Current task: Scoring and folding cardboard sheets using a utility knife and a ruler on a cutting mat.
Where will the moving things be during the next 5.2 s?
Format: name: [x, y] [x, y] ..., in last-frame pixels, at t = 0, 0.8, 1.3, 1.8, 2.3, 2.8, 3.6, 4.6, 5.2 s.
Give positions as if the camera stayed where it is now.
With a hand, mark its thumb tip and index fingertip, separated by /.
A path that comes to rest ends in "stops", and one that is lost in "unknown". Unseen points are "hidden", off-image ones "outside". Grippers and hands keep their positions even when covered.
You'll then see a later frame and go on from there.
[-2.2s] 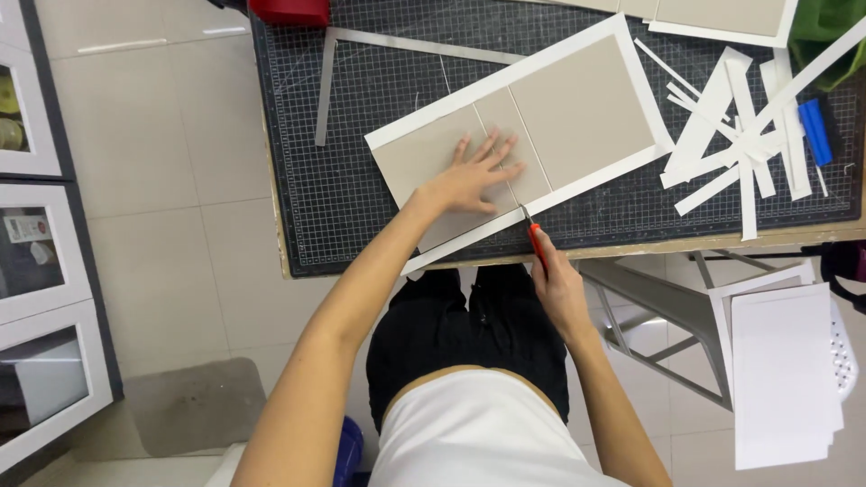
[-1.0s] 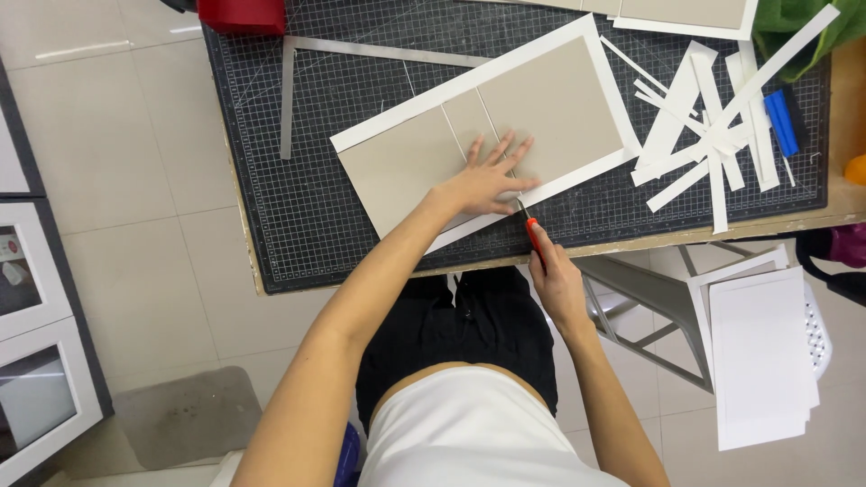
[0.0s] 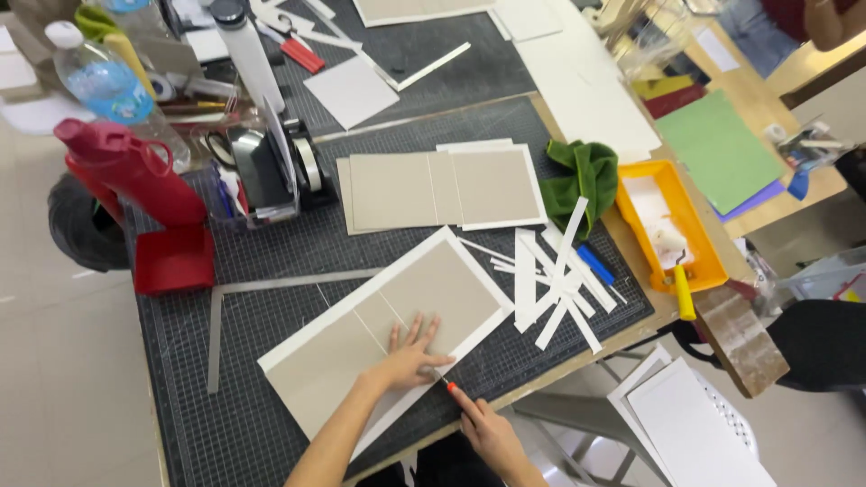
red utility knife: [453, 390] hidden hidden outside [465, 412] [448, 387] [447, 391] [451, 399] [569, 343]
left hand: [431, 379]/[453, 363] [414, 379]/[446, 359] unknown

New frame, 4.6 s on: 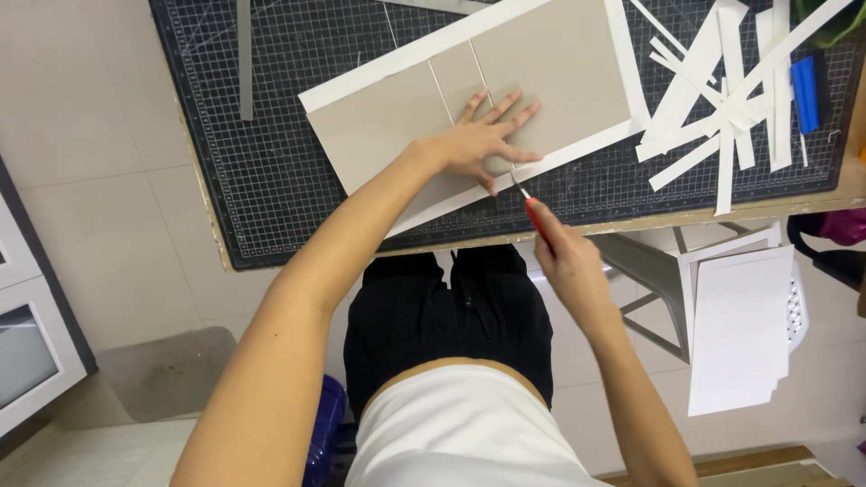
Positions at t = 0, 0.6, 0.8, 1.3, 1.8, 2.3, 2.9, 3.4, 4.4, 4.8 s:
grey cardboard cover with white paper border: [474, 101] [479, 104] [459, 99] [337, 144] [489, 76] [500, 77] [460, 99] [456, 112] stops
red utility knife: [534, 214] [716, 194] [641, 202] [518, 215] [575, 193] [499, 218] [491, 218] [496, 208] [489, 203] [486, 196]
left hand: [503, 195]/[544, 155] [435, 59]/[430, 46] [391, 63]/[384, 61] [312, 205]/[293, 201] [476, 176]/[486, 157] [422, 161]/[396, 117] [348, 215]/[337, 198] [460, 190]/[507, 159] [461, 194]/[507, 161] [460, 197]/[506, 161]
right hand: [539, 239]/[530, 202] [697, 200]/[725, 175] [630, 203]/[662, 177] [513, 221]/[536, 189] [562, 200]/[589, 174] [492, 233]/[501, 197] [491, 240]/[491, 208] [497, 235]/[496, 199] [495, 236]/[490, 200] [497, 233]/[485, 194]

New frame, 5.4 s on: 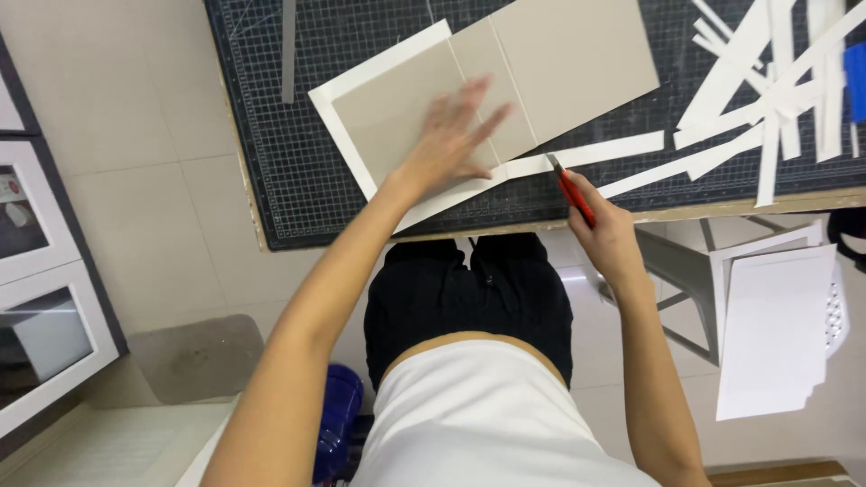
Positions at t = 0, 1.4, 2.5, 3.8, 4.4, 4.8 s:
grey cardboard cover with white paper border: [484, 92] [454, 95] [424, 158] [420, 161] [411, 167] [411, 167]
red utility knife: [574, 193] [627, 213] [503, 32] [496, 82] [375, 13] [445, 80]
L-shaped metal ruler: [295, 44] [295, 44] outside [366, 20] [365, 18] [368, 25]
white paper strip: [589, 154] [709, 141] stops
left hand: [489, 180]/[504, 108] [315, 155]/[301, 136] [340, 101]/[327, 70] [437, 56]/[371, 18] [440, 94]/[376, 27] [437, 95]/[374, 28]
right hand: [576, 215]/[572, 174] [606, 225]/[636, 189] [490, 75]/[500, 33] [482, 112]/[489, 78] [391, 42]/[362, 6] [462, 109]/[433, 77]

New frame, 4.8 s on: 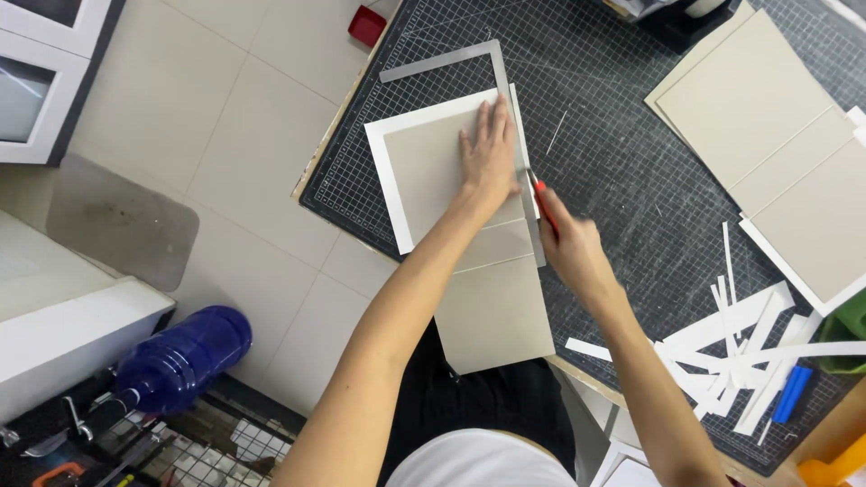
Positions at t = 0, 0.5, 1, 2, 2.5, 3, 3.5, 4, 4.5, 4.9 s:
grey cardboard cover with white paper border: [467, 233] [467, 233] [462, 234] [394, 222] [445, 202] stops
red utility knife: [541, 198] [550, 171] [671, 277] [623, 196] [612, 238] [592, 288] [616, 294] [607, 190] [582, 289] [627, 320]
L-shaped metal ruler: [509, 111] [510, 111] [510, 111] [572, 153] [583, 165] [608, 170] [598, 176] stops
thin white paper strip: hidden [526, 148] [713, 288] stops
thin white paper strip: hidden hidden hidden hidden hidden hidden hidden hidden [587, 217] [600, 288]
left hand: [518, 193]/[511, 116] [510, 192]/[486, 123] [428, 302]/[420, 297] [310, 198]/[327, 189] [479, 186]/[491, 163] [586, 236]/[604, 199] [579, 246]/[590, 185] [574, 242]/[588, 185] [560, 266]/[587, 184] [558, 268]/[579, 191]
right hand: [538, 227]/[534, 189] [542, 199]/[546, 165] [626, 280]/[649, 274] [587, 227]/[614, 215] [581, 250]/[601, 244] [562, 299]/[583, 291] [583, 293]/[605, 289] [596, 214]/[609, 185] [571, 318]/[580, 287] [612, 338]/[615, 313]

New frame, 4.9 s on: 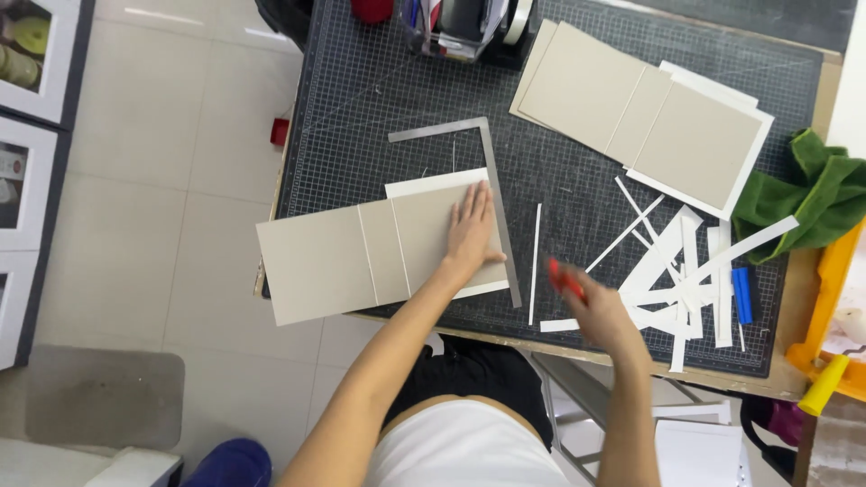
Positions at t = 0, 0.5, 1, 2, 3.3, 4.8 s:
grey cardboard cover with white paper border: [386, 249] [385, 247] [396, 229] stops
red utility knife: [566, 280] [603, 261] [537, 241] [521, 256] [510, 236] [635, 312]
L-shaped metal ruler: [494, 179] [494, 179] [510, 173] [456, 200] [447, 201] [444, 207]
thin white paper strip: [534, 264] [597, 281] stops
left hand: [502, 263]/[489, 195] [333, 322]/[318, 278] [290, 280]/[267, 270] [443, 233]/[448, 207] [491, 255]/[458, 216] [402, 281]/[377, 259]
right hand: [560, 300]/[555, 279] [564, 275]/[585, 269] [518, 270]/[532, 256] [509, 274]/[522, 261] [501, 259]/[515, 237] [639, 320]/[634, 296]

